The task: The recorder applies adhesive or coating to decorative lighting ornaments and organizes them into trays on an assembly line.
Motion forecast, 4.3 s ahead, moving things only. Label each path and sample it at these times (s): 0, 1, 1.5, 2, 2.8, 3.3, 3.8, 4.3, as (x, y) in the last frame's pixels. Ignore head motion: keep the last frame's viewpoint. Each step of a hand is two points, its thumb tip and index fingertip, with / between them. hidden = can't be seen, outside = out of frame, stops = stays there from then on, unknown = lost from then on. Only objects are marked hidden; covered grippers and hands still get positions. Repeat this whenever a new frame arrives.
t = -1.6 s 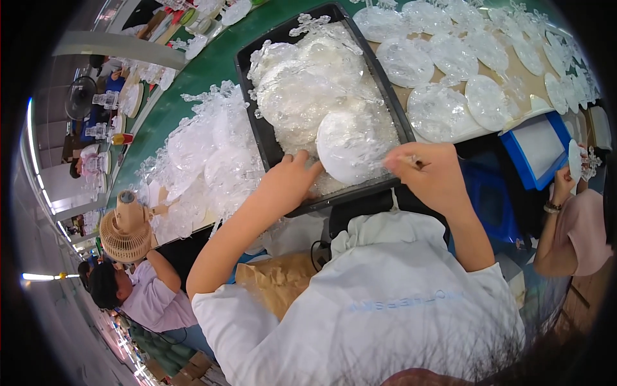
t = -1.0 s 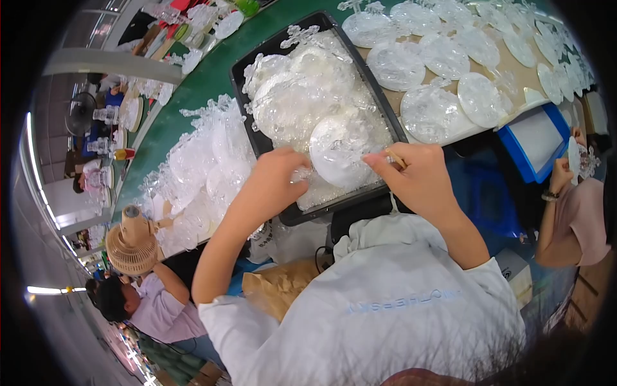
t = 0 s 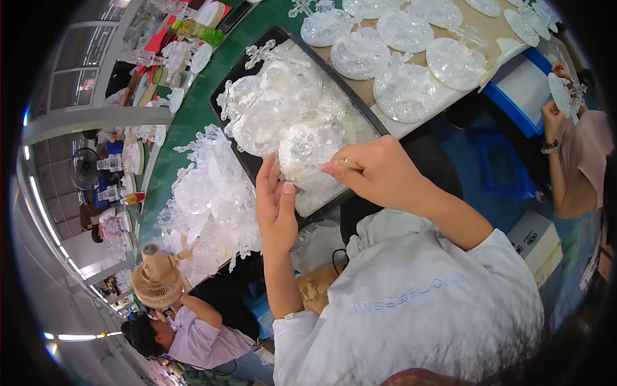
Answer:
thin wooden paintbrush: (351, 166) (364, 161) (370, 159) (388, 154) (327, 152) (343, 166) (363, 157) (353, 156)
clear cross ornament with round base: (312, 154) (308, 161) (297, 161) (300, 135) (311, 171) (292, 165) (294, 140) (266, 134)
left hand: (287, 183)/(268, 157) (256, 189)/(263, 143) (254, 187)/(255, 137) (253, 167)/(264, 172) (283, 163)/(288, 141) (242, 169)/(262, 145) (185, 206)/(222, 127) (167, 223)/(178, 131)
right hand: (331, 170)/(349, 171) (343, 167)/(342, 173) (336, 141)/(331, 158) (356, 106)/(350, 124) (321, 168)/(334, 157) (337, 169)/(355, 160) (340, 144)/(342, 140) (325, 127)/(326, 119)

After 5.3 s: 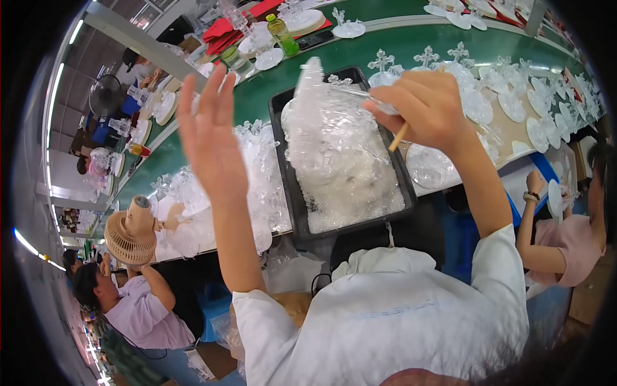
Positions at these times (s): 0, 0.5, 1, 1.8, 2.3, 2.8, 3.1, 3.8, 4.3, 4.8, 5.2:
thin wooden paintbrush: (399, 136) (295, 76) (449, 73) (360, 196) (359, 204) (357, 217) (354, 214) (347, 212) (345, 220) (352, 219) (371, 202)
clear cross ornament with round base: (323, 108) (340, 127) (302, 132) (298, 127) (302, 125) (300, 126) (299, 127) (297, 131) (291, 137) stops
left hand: (181, 128)/(209, 78) (305, 114)/(299, 72) (277, 108)/(266, 106) (264, 172)/(259, 158) (270, 169)/(259, 163) (267, 153)/(262, 171) (257, 148)/(258, 166) (248, 139)/(243, 148) (245, 142)/(231, 149) (237, 150)/(226, 150) (231, 149)/(238, 159)
right hand: (368, 104)/(381, 99) (310, 87)/(327, 67) (493, 101)/(422, 39) (354, 206)/(362, 195) (351, 208)/(359, 201) (350, 220)/(361, 214) (350, 220)/(362, 214) (344, 222)/(355, 217) (340, 224)/(350, 217) (347, 220)/(355, 217) (362, 207)/(370, 199)

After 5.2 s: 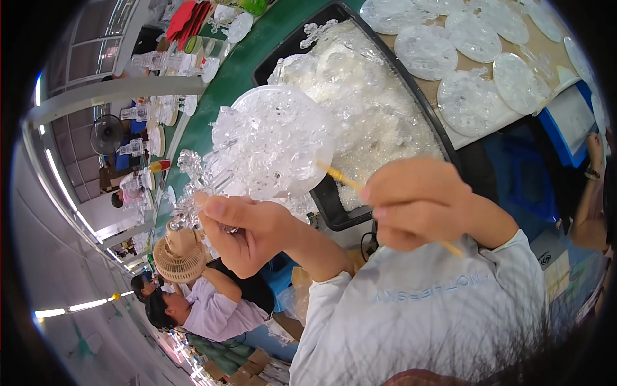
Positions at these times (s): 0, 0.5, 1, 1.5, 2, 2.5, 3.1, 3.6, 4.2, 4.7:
thin wooden paintbrush: (390, 207) (394, 215) (384, 209) (403, 182) (384, 181) (385, 183) (411, 185) (403, 195) (405, 213) (417, 206)
clear cross ornament with round base: (270, 145) (262, 152) (260, 153) (272, 150) (275, 151) (276, 154) (291, 173) (298, 167) (301, 168) (304, 165)
left hand: (203, 204)/(222, 194) (197, 217)/(211, 202) (254, 237)/(239, 229) (228, 224)/(243, 216) (231, 223)/(239, 220) (238, 230)/(232, 209) (225, 165)/(222, 164) (245, 148)/(231, 153) (249, 169)/(227, 157) (244, 172)/(223, 158)
right hand: (381, 210)/(387, 211) (391, 229)/(402, 224) (377, 217)/(375, 217) (397, 181)/(391, 180) (375, 183)/(369, 181) (383, 183)/(376, 180) (414, 187)/(406, 189) (397, 198)/(388, 197) (402, 210)/(407, 208) (412, 210)/(407, 208)

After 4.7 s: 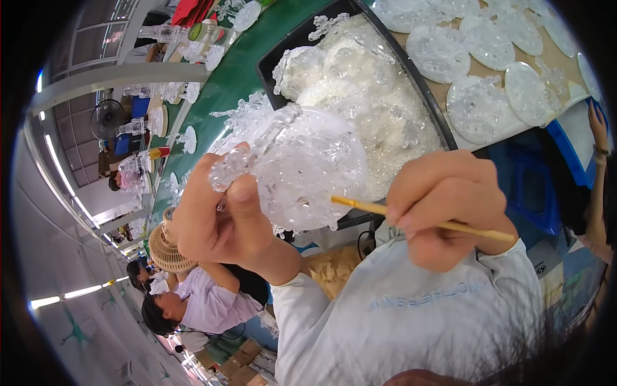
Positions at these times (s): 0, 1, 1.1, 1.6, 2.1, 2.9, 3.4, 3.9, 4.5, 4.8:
thin wooden paintbrush: (421, 218) (424, 215) (415, 209) (416, 218) (415, 221) (412, 219) (434, 221) (422, 206) (422, 205) (449, 220)
clear cross ornament with round base: (307, 167) (295, 164) (297, 164) (297, 162) (290, 165) (283, 171) (276, 172) (270, 169) (263, 169) (264, 161)
left hand: (243, 174)/(222, 155) (244, 180)/(225, 170) (252, 176)/(223, 163) (264, 208)/(245, 172) (248, 185)/(223, 169) (210, 212)/(202, 186) (191, 212)/(195, 188) (182, 206)/(189, 186) (183, 229)/(197, 216) (185, 217)/(187, 197)
right hand: (416, 221)/(411, 220) (408, 216)/(416, 212) (411, 216)/(418, 212) (409, 208)/(408, 208) (412, 216)/(411, 217) (393, 229)/(406, 225) (416, 229)/(428, 229) (418, 207)/(423, 215) (413, 214)/(413, 217) (449, 218)/(453, 216)

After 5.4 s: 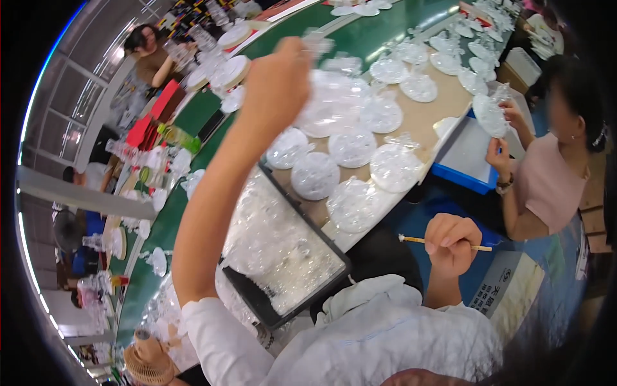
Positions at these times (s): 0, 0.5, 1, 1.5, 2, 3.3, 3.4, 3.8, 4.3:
thin wooden paintbrush: (445, 243) (470, 245) (371, 221) (279, 210) (271, 236) (278, 222) (294, 208) (277, 210) (213, 240)
clear cross ornament with round base: (330, 99) (430, 129) stops
clear cross ornament with round base: (250, 205) (250, 205) (250, 205) (250, 205) (252, 211) (246, 220) (248, 204) (255, 222) (198, 234)
left hand: (310, 59)/(300, 58) (430, 114)/(432, 111) (245, 161)/(235, 160) (198, 243)/(198, 236) (218, 251)/(226, 237) (193, 247)/(207, 210) (191, 254)/(202, 213) (197, 257)/(209, 218) (149, 358)/(157, 342)
right hand: (451, 240)/(445, 246) (481, 236)/(478, 239) (356, 224)/(346, 214) (254, 242)/(246, 241) (276, 236)/(269, 229) (271, 221)/(250, 207) (273, 211)/(252, 199) (267, 214)/(248, 203) (207, 244)/(182, 238)

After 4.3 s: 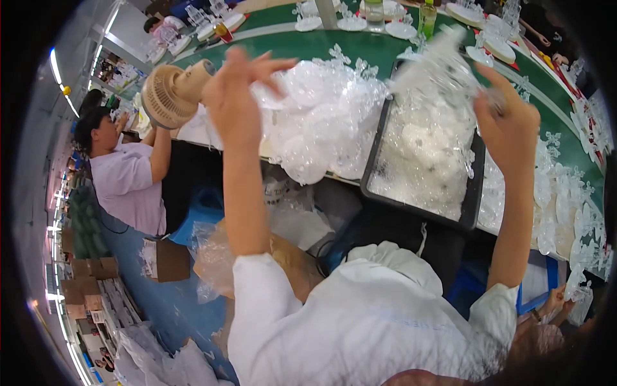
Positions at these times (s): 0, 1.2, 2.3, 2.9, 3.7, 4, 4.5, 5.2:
thin wooden paintbrush: (494, 99) (525, 61) hidden (471, 153) (483, 145) (484, 142) (487, 136) (557, 96)
clear cross ornament with round base: (439, 75) (512, 77) (508, 80) stops
clear cross ornament with round base: (418, 133) (418, 133) (448, 138) (450, 138) (454, 123) (449, 117) (456, 112) (550, 98)
left hand: (254, 53)/(284, 60) (456, 166)/(463, 142) (431, 116)/(426, 112) (441, 102)/(439, 112) (456, 89)/(443, 91) (456, 84)/(442, 84) (455, 59)/(432, 60) (554, 167)/(556, 163)
right hand: (479, 92)/(476, 65) (519, 67)/(525, 71) (469, 155)/(471, 153) (471, 156)/(469, 138) (477, 138)/(474, 112) (479, 139)/(473, 106) (490, 140)/(485, 111) (544, 95)/(546, 97)

